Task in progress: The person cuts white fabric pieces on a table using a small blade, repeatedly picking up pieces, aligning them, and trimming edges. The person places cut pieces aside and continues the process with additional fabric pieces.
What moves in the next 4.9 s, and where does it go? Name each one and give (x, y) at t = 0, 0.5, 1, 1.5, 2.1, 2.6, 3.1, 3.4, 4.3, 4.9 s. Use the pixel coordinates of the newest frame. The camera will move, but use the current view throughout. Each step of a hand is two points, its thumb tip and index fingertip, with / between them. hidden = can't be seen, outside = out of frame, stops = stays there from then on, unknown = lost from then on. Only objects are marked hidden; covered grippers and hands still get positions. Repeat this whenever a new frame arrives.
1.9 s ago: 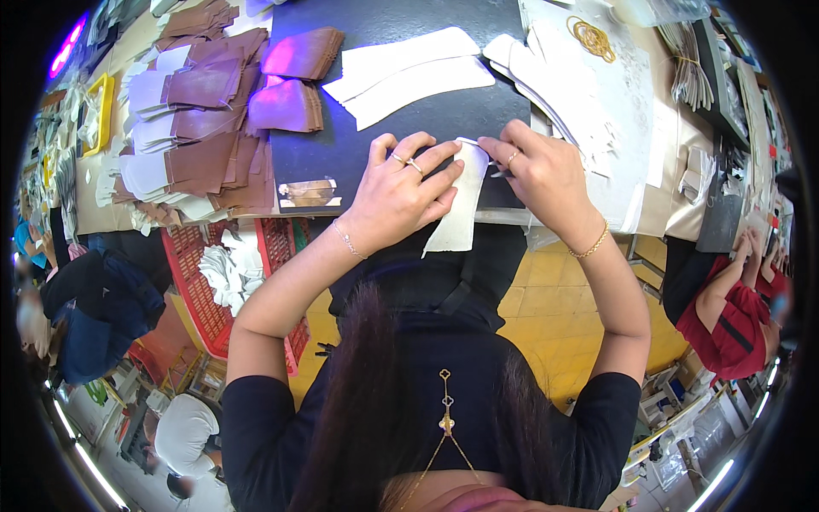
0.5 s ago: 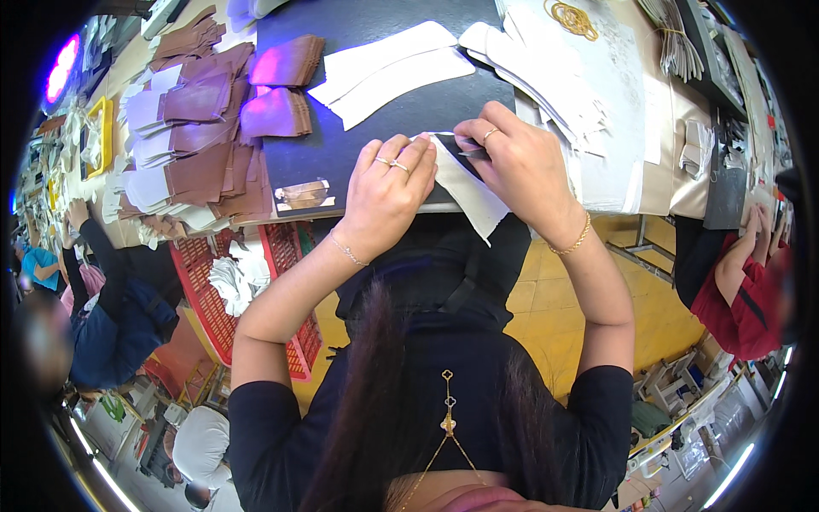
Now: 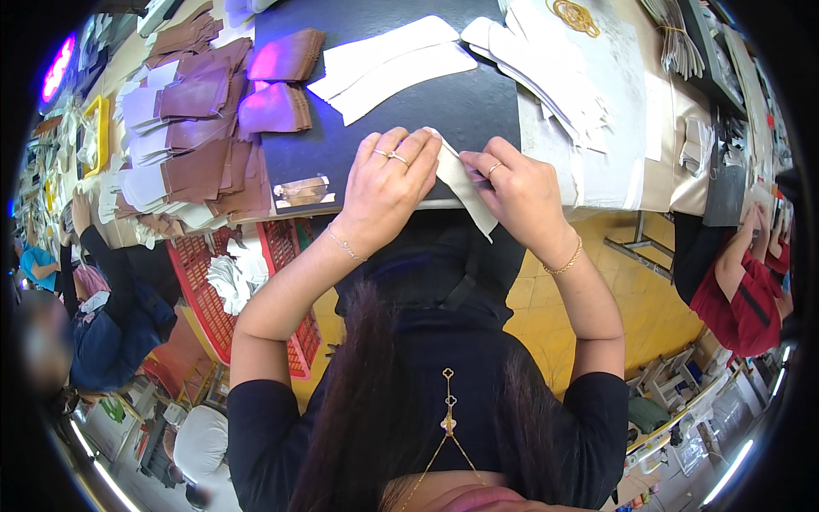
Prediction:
white fabric piece: (463, 186) (457, 180) (413, 160) (420, 161) (417, 155) (428, 175) (432, 182) (532, 101) (531, 69) (531, 69)
white fabric piece: (398, 73) (398, 73) (398, 73) (398, 73) (398, 73) (398, 73) (398, 73) (398, 73) (412, 66) (427, 161)
small black thread snips: (481, 180) (471, 195) (432, 174) (496, 219) (500, 213) (506, 196) (505, 185) (581, 193) (572, 190) (509, 178)
thin white tape strip: (452, 150) (452, 150) (414, 132) (455, 166) (468, 167) (486, 176) (478, 176) hidden hidden (489, 200)
left hand: (429, 163)/(437, 138) (427, 163)/(438, 135) (394, 168)/(416, 130) (399, 173)/(418, 138) (422, 180)/(442, 149) (419, 167)/(416, 161) (415, 176)/(413, 172) (524, 91)/(522, 72) (390, 84)/(382, 67) (499, 229)/(500, 202)
right hand: (475, 174)/(467, 158) (478, 181)/(471, 163) (441, 162)/(431, 140) (497, 203)/(478, 176) (508, 198)/(489, 172) (503, 205)/(507, 166) (500, 184)/(503, 154) (560, 187)/(572, 155) (547, 188)/(558, 145) (486, 189)/(481, 126)

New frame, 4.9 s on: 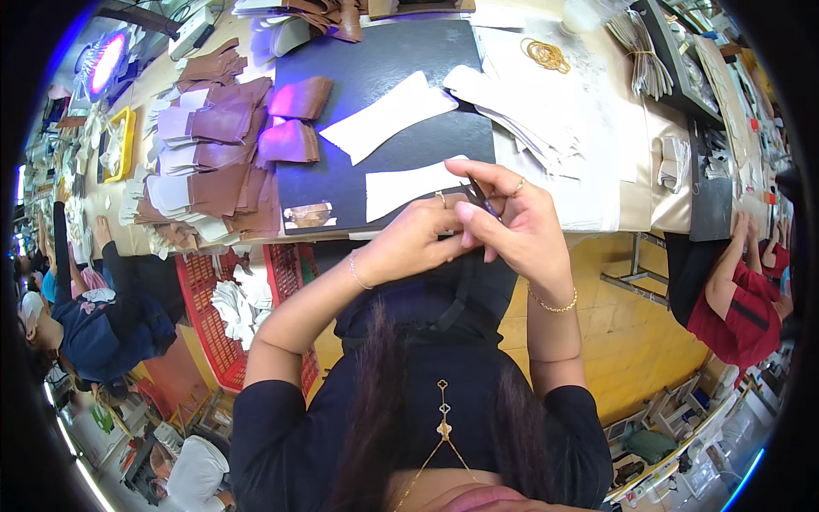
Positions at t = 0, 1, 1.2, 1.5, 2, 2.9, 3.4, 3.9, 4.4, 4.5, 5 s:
white fabric piece: (412, 187) (397, 201) (392, 204) (394, 205) (397, 204) (410, 204) (414, 200) stops
small black thread snips: (479, 198) (425, 171) (416, 178) (414, 178) (428, 178) (472, 184) (464, 178) (504, 174) (498, 209) (490, 227) (481, 245)
thin white tape strip: (466, 220) (380, 181) (374, 180) (376, 183) (390, 185) (435, 190) (438, 190) (471, 185) (474, 192) (472, 196) (470, 200)
left hand: (477, 248)/(478, 226) (383, 225)/(385, 204) (385, 223)/(385, 201) (385, 226)/(382, 203) (383, 224)/(381, 204) (402, 226)/(421, 193) (425, 234)/(438, 193) (434, 229)/(443, 191) (439, 227)/(458, 187) stops
right hand: (459, 207)/(456, 157) (393, 179)/(401, 186) (390, 182)/(399, 194) (392, 185)/(401, 195) (402, 185)/(418, 188) (450, 190)/(467, 188) (449, 189)/(465, 184) (482, 182)/(500, 184) (489, 209)/(486, 196) (491, 225)/(480, 204) (488, 238)/(474, 205)

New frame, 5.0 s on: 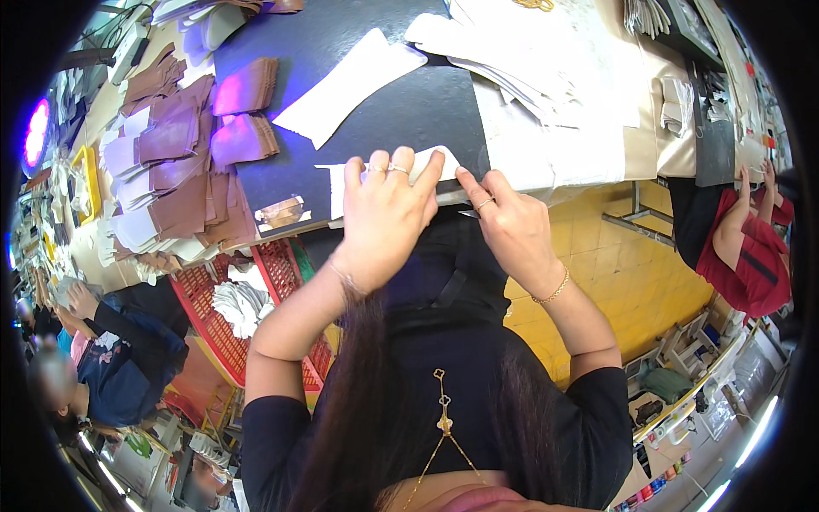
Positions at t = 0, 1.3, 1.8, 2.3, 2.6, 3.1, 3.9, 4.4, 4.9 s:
white fabric piece: (397, 175) (430, 195) (417, 183) (413, 176) (390, 162) (408, 165) (401, 160) (404, 164) (406, 166)
small black thread snips: (476, 212) (454, 163) (424, 187) (417, 190) (396, 166) (452, 214) (464, 211) (484, 225) (508, 209)
thin white tape strip: (457, 164) (422, 143) (417, 146) (412, 142) (381, 125) (428, 162) (436, 166) (460, 182) (486, 197)
left hand: (422, 193)/(446, 154) (405, 180)/(404, 152) (403, 181)/(401, 152) (391, 160)/(398, 132) (367, 154)/(378, 117) (381, 169)/(392, 131) (396, 210)/(424, 166) (409, 213)/(434, 170) (427, 188)/(428, 164)
right hand: (483, 204)/(462, 169) (438, 162)/(436, 144) (434, 190)/(420, 152) (429, 183)/(413, 149) (405, 154)/(392, 130) (463, 202)/(441, 175) (469, 197)/(442, 168) (490, 214)/(468, 185) (495, 214)/(504, 184)

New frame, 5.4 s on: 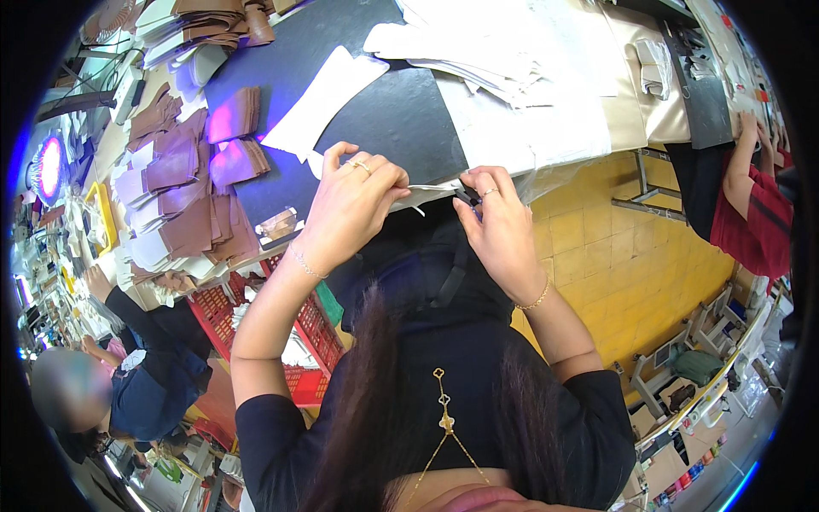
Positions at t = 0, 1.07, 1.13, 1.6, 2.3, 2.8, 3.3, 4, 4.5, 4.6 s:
white fabric piece: (397, 189) (441, 53) stops
white fabric piece: (319, 102) (329, 97) (329, 96) (324, 120) (386, 175) (365, 183) (354, 197) (356, 193) (365, 186) (366, 184)
small black thread snips: (468, 196) hidden hidden hidden (479, 231) (415, 159) (371, 162) (397, 149) (430, 140) (428, 137)
thin white tape strip: (442, 187) hidden hidden hidden (413, 239) (355, 167) (338, 185) (358, 176) (392, 162) (392, 161)
left hand: (401, 190)/(395, 188) (335, 121)/(320, 97) (334, 119)/(320, 96) (348, 129)/(320, 113) (386, 191)/(377, 153) (359, 222)/(359, 204) (362, 221)/(352, 202) (364, 221)/(350, 197) (369, 211)/(352, 182) (372, 211)/(358, 182)
right hand: (460, 203)/(467, 181) (488, 223)/(492, 218) (469, 222)/(471, 218) (440, 147)/(441, 135) (449, 244)/(451, 237) (384, 176)/(385, 172) (349, 180)/(361, 171) (372, 168)/(389, 161) (404, 155)/(424, 147) (402, 154)/(422, 146)

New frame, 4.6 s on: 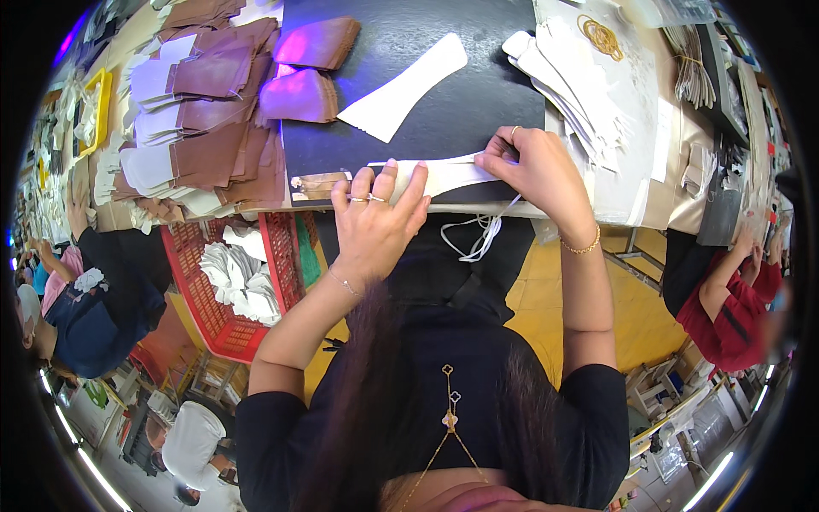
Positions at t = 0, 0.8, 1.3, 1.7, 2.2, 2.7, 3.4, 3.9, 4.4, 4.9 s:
white fabric piece: (435, 175) (440, 178) (449, 171) (447, 172) (446, 167) (444, 161) (439, 150) (446, 160) (453, 164) (451, 170)
small black thread snips: (508, 154) (500, 145) (554, 133) (546, 132) (588, 243) hidden hidden hidden hidden (504, 164)
thin white tape strip: (463, 160) (467, 158) (513, 145) (508, 140) (547, 213) (628, 236) (588, 288) (556, 283) (524, 160) (513, 151)
left hand: (420, 200)/(421, 167) (466, 208)/(466, 159) (462, 205)/(468, 157) (469, 205)/(488, 151) (464, 203)/(484, 147) (459, 197)/(481, 141) (447, 190)/(473, 133) (468, 183)/(482, 137) (471, 171)/(483, 147) (474, 178)/(484, 161)
right hand: (479, 159)/(497, 158) (483, 154)/(496, 151) (525, 140)/(540, 141) (520, 135)/(536, 136) (562, 225)/(574, 220) (674, 271)/(676, 276) (665, 445)/(666, 443) (644, 362)/(651, 363) (532, 171)/(555, 155) (508, 178)/(504, 152)

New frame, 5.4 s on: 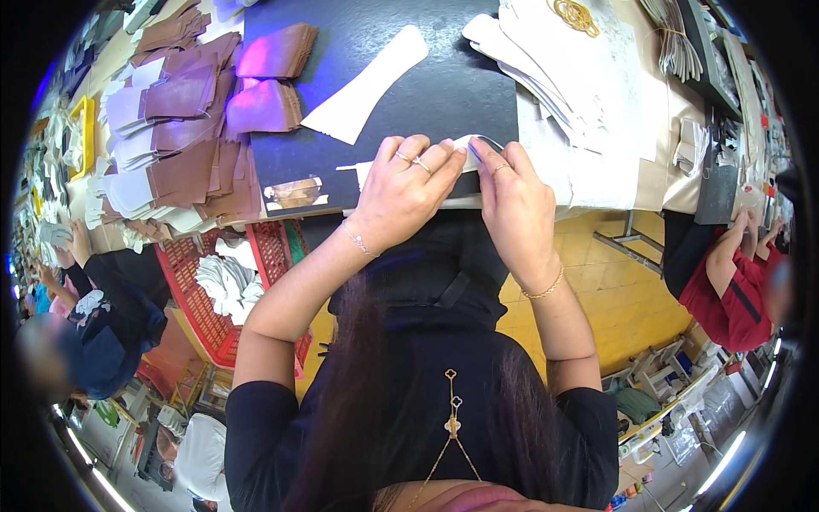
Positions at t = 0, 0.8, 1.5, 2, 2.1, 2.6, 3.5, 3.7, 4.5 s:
white fabric piece: (420, 166) (422, 166) (424, 164) (427, 167) (427, 167) (425, 166) (425, 166) (428, 160) (438, 192)
small black thread snips: (480, 154) (483, 155) (498, 150) (545, 170) (537, 171) (542, 152) (505, 204) (503, 199) (497, 154)
thin white tape strip: (490, 141) (494, 143) (493, 143) (503, 151) (505, 153) (500, 141) (488, 159) (487, 159) (467, 130)
left hand: (451, 173)/(459, 152) (451, 174)/(462, 153) (451, 174)/(461, 153) (450, 175)/(464, 153) (450, 174)/(463, 154) (448, 175)/(463, 154) (450, 174)/(473, 144) (435, 153)/(442, 116) (431, 171)/(441, 138)
right hand: (482, 168)/(476, 142) (488, 167)/(479, 142) (501, 158)/(494, 135) (511, 164)/(533, 162) (503, 168)/(524, 165) (518, 154)/(531, 141) (517, 198)/(493, 164) (516, 197)/(495, 163) (483, 148)/(496, 143)

